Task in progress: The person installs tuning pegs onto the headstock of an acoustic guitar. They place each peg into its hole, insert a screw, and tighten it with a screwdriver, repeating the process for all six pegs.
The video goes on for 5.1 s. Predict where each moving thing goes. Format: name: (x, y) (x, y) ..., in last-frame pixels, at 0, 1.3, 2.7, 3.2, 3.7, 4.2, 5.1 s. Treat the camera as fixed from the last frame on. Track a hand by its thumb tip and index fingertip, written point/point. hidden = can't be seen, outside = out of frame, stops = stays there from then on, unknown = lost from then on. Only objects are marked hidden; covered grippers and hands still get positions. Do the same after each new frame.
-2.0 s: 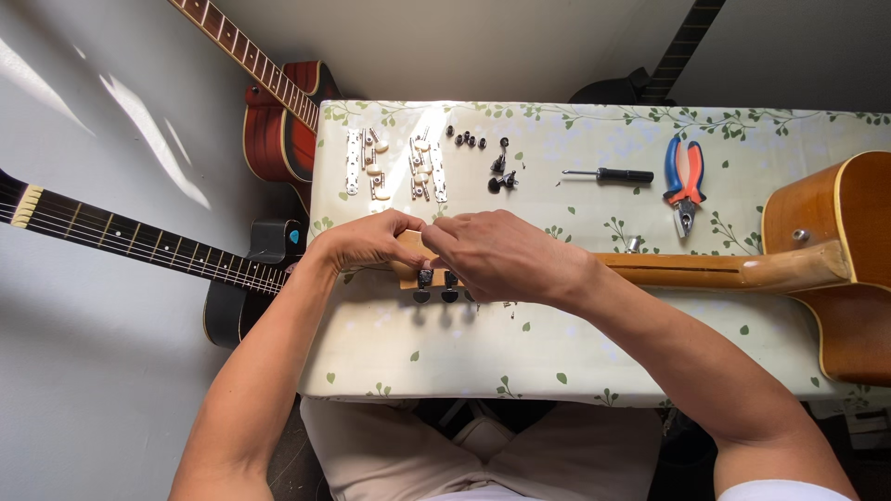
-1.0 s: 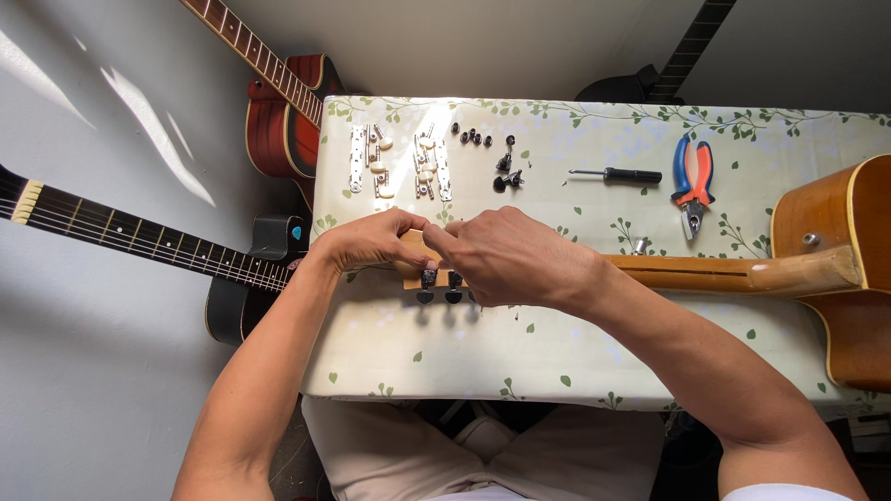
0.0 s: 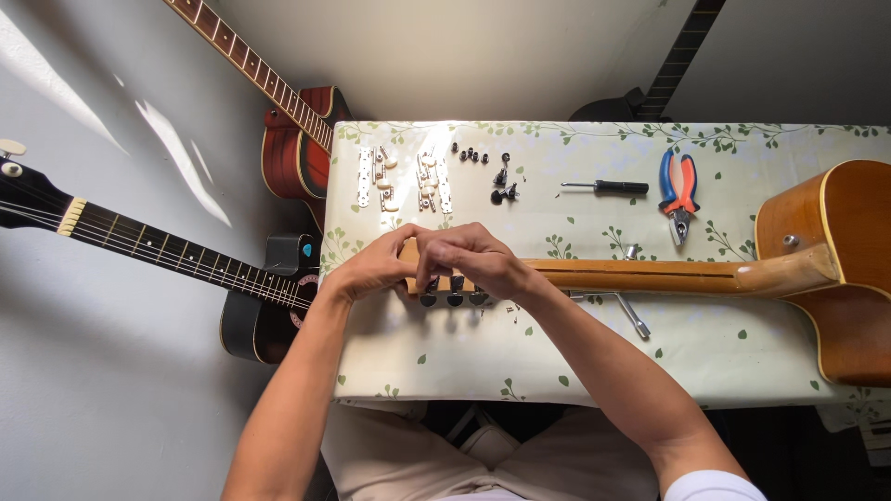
left hand: (442, 282)/(438, 243) (434, 271)/(435, 237) (438, 269)/(440, 265) (441, 264)/(444, 257) (428, 268)/(436, 268) (424, 267)/(439, 269) (428, 261)/(442, 265)
right hand: (435, 245)/(429, 282) (467, 224)/(456, 256) (451, 247)/(439, 233) (447, 248)/(438, 233) (448, 250)/(437, 239) (447, 249)/(436, 237) (450, 241)/(448, 240)

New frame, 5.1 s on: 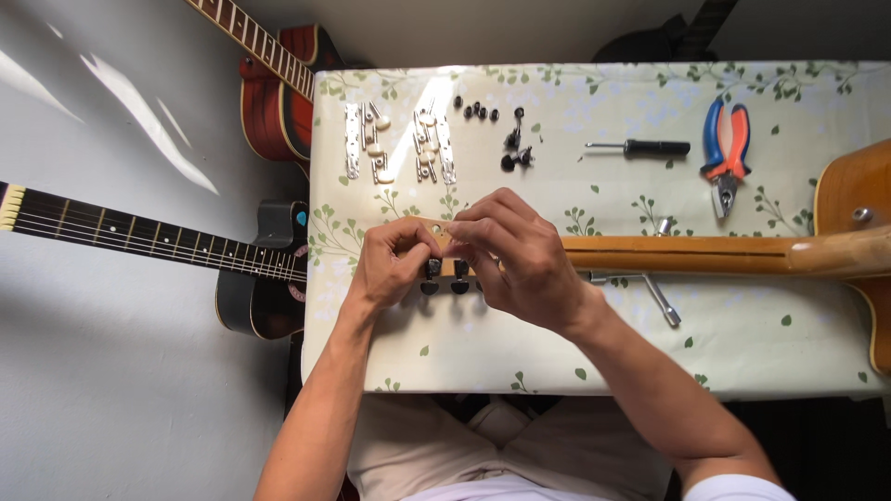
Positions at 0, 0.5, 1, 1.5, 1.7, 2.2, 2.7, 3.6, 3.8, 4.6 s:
left hand: (427, 248)/(443, 254) (434, 249)/(429, 265) (429, 254)/(434, 262) (424, 254)/(433, 259) (425, 255)/(430, 260) (430, 250)/(438, 262) (424, 254)/(431, 263) (428, 250)/(427, 263) (429, 253)/(434, 257) (429, 254)/(440, 261)
right hand: (449, 240)/(446, 239) (471, 262)/(445, 261) (492, 256)/(462, 249) (486, 267)/(451, 255) (486, 278)/(445, 260) (474, 267)/(471, 262) (489, 270)/(451, 263) (492, 266)/(450, 254) (495, 258)/(442, 250) (475, 264)/(466, 255)

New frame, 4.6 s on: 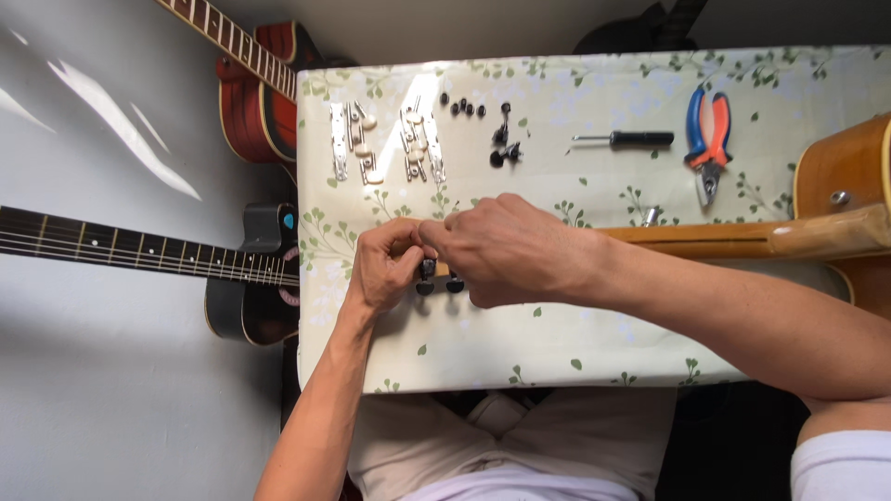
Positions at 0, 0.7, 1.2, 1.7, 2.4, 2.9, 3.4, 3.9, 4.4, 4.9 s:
right hand: (469, 260)/(459, 250) (483, 272)/(437, 256) (476, 266)/(454, 249) (473, 252)/(438, 251) (482, 267)/(450, 252) (464, 255)/(435, 255) (479, 265)/(433, 259) (486, 259)/(446, 255) (487, 269)/(461, 255) (475, 259)/(446, 247)

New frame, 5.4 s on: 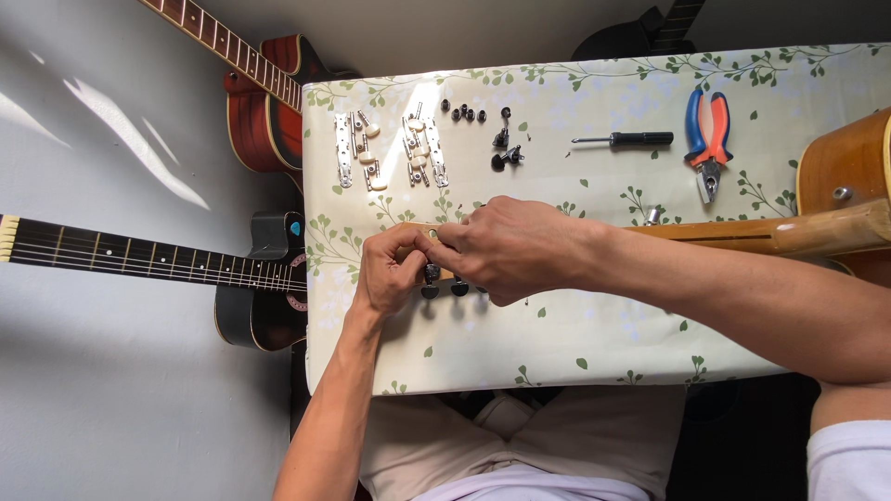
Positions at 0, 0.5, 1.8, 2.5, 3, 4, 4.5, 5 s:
red-handled screwdriver: hidden hidden hidden hidden (579, 182) (585, 174) (615, 174) (532, 149)
left hand: (424, 255)/(436, 261) (424, 257)/(437, 264) (426, 257)/(431, 266) (433, 251)/(431, 268) (425, 265)/(438, 249) (442, 272)/(430, 239) (431, 244)/(424, 217) (411, 228)/(413, 223)
right hand: (497, 264)/(455, 253) (494, 271)/(466, 256) (482, 260)/(444, 254) (477, 273)/(458, 256) (577, 179)/(574, 171) (587, 173)/(586, 171) (588, 182)/(592, 164) (513, 166)/(518, 144)

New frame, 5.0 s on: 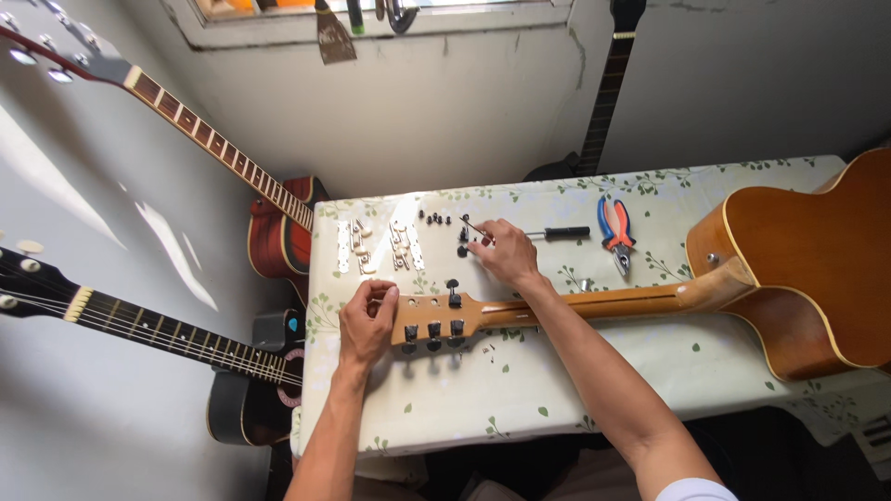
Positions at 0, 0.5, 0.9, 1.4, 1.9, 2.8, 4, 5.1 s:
red-handled screwdriver: (486, 234) (494, 243) (491, 247) (484, 221) (472, 252) (503, 236) (492, 238) (446, 290)
black tuning peg: (464, 235) (464, 235) (464, 235) (459, 233) (441, 276) (407, 295) (409, 296) hidden
black tuning peg: (466, 250) (474, 250) (480, 268) (479, 260) (479, 260) (479, 260) (456, 251) (430, 283)
left hand: (395, 290)/(397, 287) (393, 288)/(396, 289) (394, 292)/(397, 293) (393, 290)/(395, 292) (439, 268)/(440, 248) (410, 279)/(414, 276) (416, 270)/(419, 257) (430, 286)/(432, 268)
right hand: (472, 246)/(476, 231) (470, 253)/(470, 240) (476, 259)/(476, 246) (464, 239)/(465, 232) (445, 284)/(446, 273) (482, 236)/(483, 234) (464, 256)/(462, 236) (447, 288)/(445, 296)

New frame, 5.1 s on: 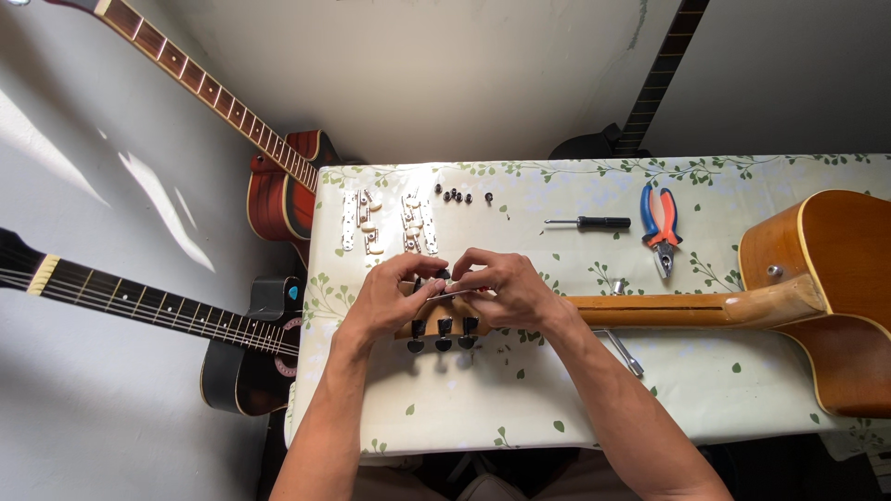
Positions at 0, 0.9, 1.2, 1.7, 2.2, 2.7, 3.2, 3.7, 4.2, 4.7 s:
red-handled screwdriver: (462, 291) (499, 352) (487, 362) (501, 349) (533, 332) (519, 366) (520, 352) (509, 352) (503, 358) (501, 260)
small screw: hidden hidden hidden hidden (500, 349) (500, 349) (500, 349) (497, 349) (497, 349) (464, 269)
left hand: (444, 284)/(447, 262) (448, 281)/(443, 252) (436, 262)/(431, 246) (433, 259)/(431, 247) (433, 259)/(431, 248) (432, 260)/(433, 249) (433, 261)/(434, 250) (433, 261)/(435, 250) (431, 261)/(434, 251) (456, 284)/(457, 271)
right hand: (464, 289)/(460, 298) (501, 349)/(495, 348) (488, 356)/(480, 359) (501, 350)/(491, 347) (529, 335)/(522, 333) (512, 369)/(509, 365) (519, 356)/(517, 348) (510, 355)/(504, 350) (503, 358)/(508, 356) (472, 268)/(465, 268)

